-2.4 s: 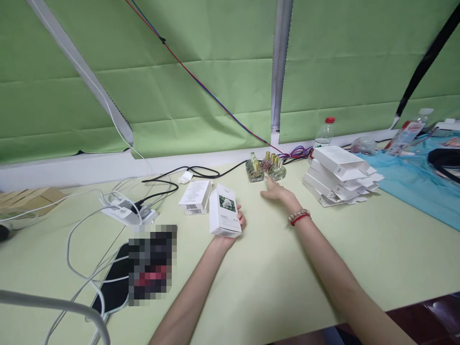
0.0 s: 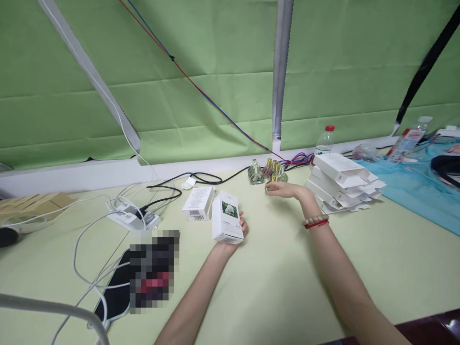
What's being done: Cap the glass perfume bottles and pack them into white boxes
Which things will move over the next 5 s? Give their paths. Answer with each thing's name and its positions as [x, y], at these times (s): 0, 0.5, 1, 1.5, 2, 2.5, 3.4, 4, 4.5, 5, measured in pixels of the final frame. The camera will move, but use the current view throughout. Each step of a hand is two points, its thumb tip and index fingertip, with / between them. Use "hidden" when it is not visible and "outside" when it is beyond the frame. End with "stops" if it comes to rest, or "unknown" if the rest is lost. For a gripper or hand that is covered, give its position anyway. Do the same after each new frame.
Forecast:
white perfume box with flower picture: [227, 217] [227, 217] [228, 216] [227, 218] [228, 220] [228, 220] [242, 219] [252, 219] [251, 215] [253, 214]
glass perfume bottle with gold top: [273, 185] [271, 186] [277, 184] [284, 183] stops
clear glass perfume bottle: [257, 176] [257, 176] [257, 176] [257, 176] [257, 176] [252, 180] [257, 203] [269, 208] [269, 208] [277, 199]

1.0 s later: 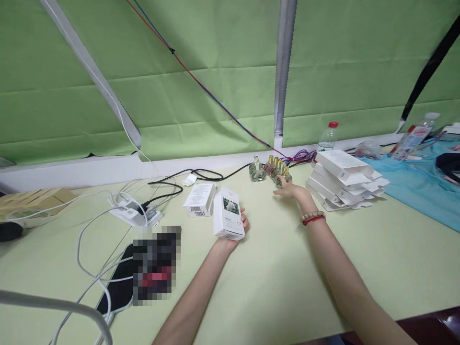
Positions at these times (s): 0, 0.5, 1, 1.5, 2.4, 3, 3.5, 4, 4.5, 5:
white perfume box with flower picture: [229, 213] [228, 214] [228, 217] [229, 217] [243, 216] [253, 215] [252, 212] [254, 211] [260, 213] [261, 215]
clear glass perfume bottle: [258, 173] [258, 173] [258, 173] [253, 177] [258, 200] [270, 205] [270, 205] [278, 196] [260, 210] [260, 208]

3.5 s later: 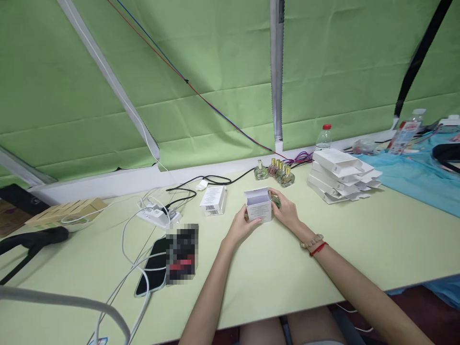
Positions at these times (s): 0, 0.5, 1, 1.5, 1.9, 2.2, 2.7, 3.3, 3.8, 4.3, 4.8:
white perfume box with flower picture: [259, 206] [260, 205] [266, 206] [267, 208] [269, 208] [269, 209] [264, 204] stops
clear glass perfume bottle: [275, 199] [280, 189] [265, 200] [265, 199] [268, 201] hidden hidden hidden hidden hidden hidden
left hand: [261, 220]/[254, 206] [254, 211]/[253, 199] [263, 214]/[264, 205] [265, 215]/[263, 208] [266, 216]/[262, 205] [263, 215]/[261, 202] [257, 210]/[259, 198] [255, 209]/[252, 194] [257, 212]/[259, 199] [262, 216]/[266, 204] [263, 217]/[263, 207]
right hand: [273, 201]/[269, 189] [285, 192]/[284, 183] [270, 207]/[265, 208] [274, 201]/[266, 191] [275, 198]/[268, 197] [273, 199]/[269, 196] [277, 197]/[266, 192] [277, 197]/[268, 195] [277, 196]/[271, 194] [275, 194]/[277, 184] [270, 196]/[275, 191]

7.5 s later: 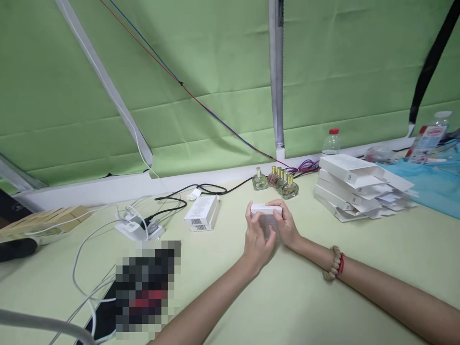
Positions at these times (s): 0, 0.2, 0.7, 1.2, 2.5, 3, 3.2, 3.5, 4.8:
white perfume box with flower picture: [267, 216] [266, 217] [271, 222] [275, 223] [275, 220] [273, 214] [273, 211] [276, 204] [276, 215]
left hand: [267, 226]/[264, 214] [266, 228]/[263, 215] [264, 232]/[269, 219] [266, 231]/[273, 217] [268, 231]/[265, 210] [270, 227]/[255, 202] [270, 228]/[257, 204] [272, 233]/[269, 216] [284, 237]/[262, 205]
right hand: [274, 209]/[268, 208] [274, 214]/[267, 210] [283, 216]/[272, 209] [287, 216]/[274, 215] [277, 220]/[276, 214] [268, 221]/[278, 196] [270, 221]/[280, 193] [274, 214]/[283, 194] [277, 227]/[274, 210]

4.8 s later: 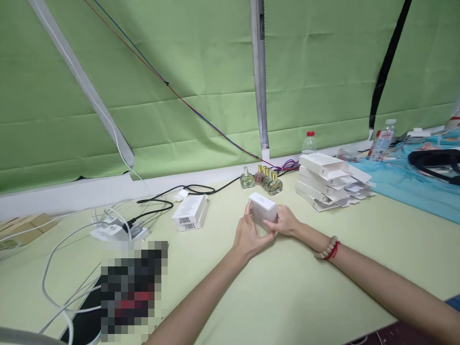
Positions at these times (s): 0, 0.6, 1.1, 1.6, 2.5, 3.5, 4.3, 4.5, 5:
white perfume box with flower picture: [263, 211] [237, 208] [210, 204] stops
white perfume box with barcode: [190, 209] [190, 209] [190, 209] [190, 209] [190, 209] [188, 206] [238, 190] [257, 208] [251, 221]
left hand: [270, 229]/[250, 201] [251, 218]/[228, 199] [223, 211]/[214, 206] [223, 212]/[215, 205] [221, 211]/[209, 207] [197, 208]/[178, 203] [235, 207]/[221, 186] [249, 228]/[249, 204] [228, 205]/[228, 193]
right hand: [263, 221]/[260, 206] [259, 233]/[250, 223] [257, 238]/[248, 227] [256, 238]/[248, 227] [256, 237]/[249, 227] [257, 238]/[249, 227] [257, 238]/[249, 226] [258, 238]/[247, 222] [257, 238]/[249, 221]

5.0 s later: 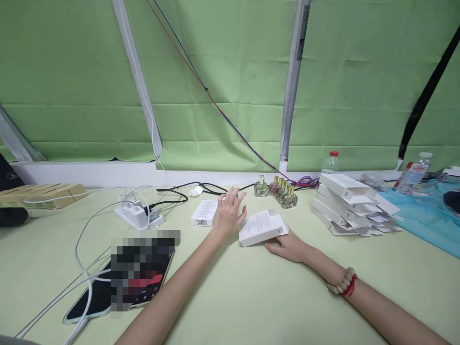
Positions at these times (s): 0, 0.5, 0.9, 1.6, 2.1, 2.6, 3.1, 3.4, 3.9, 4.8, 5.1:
white perfume box with flower picture: [229, 202] [229, 201] [210, 198] stops
white perfume box with barcode: [262, 228] [263, 228] [262, 228] [268, 217] [249, 215] [232, 214] stops
left hand: [243, 208]/[245, 195] [231, 207]/[228, 194] [215, 203]/[210, 191] [263, 232]/[262, 210] [251, 223]/[251, 209] [259, 233]/[264, 235] stops
right hand: [267, 246]/[261, 228] [268, 246]/[261, 228] [267, 246]/[260, 227] [268, 242]/[262, 220] [275, 229]/[271, 223] [277, 228]/[272, 223] [277, 228]/[271, 224] [277, 228]/[272, 224] [277, 228]/[271, 222] [394, 201]/[415, 198] [371, 208]/[388, 203]

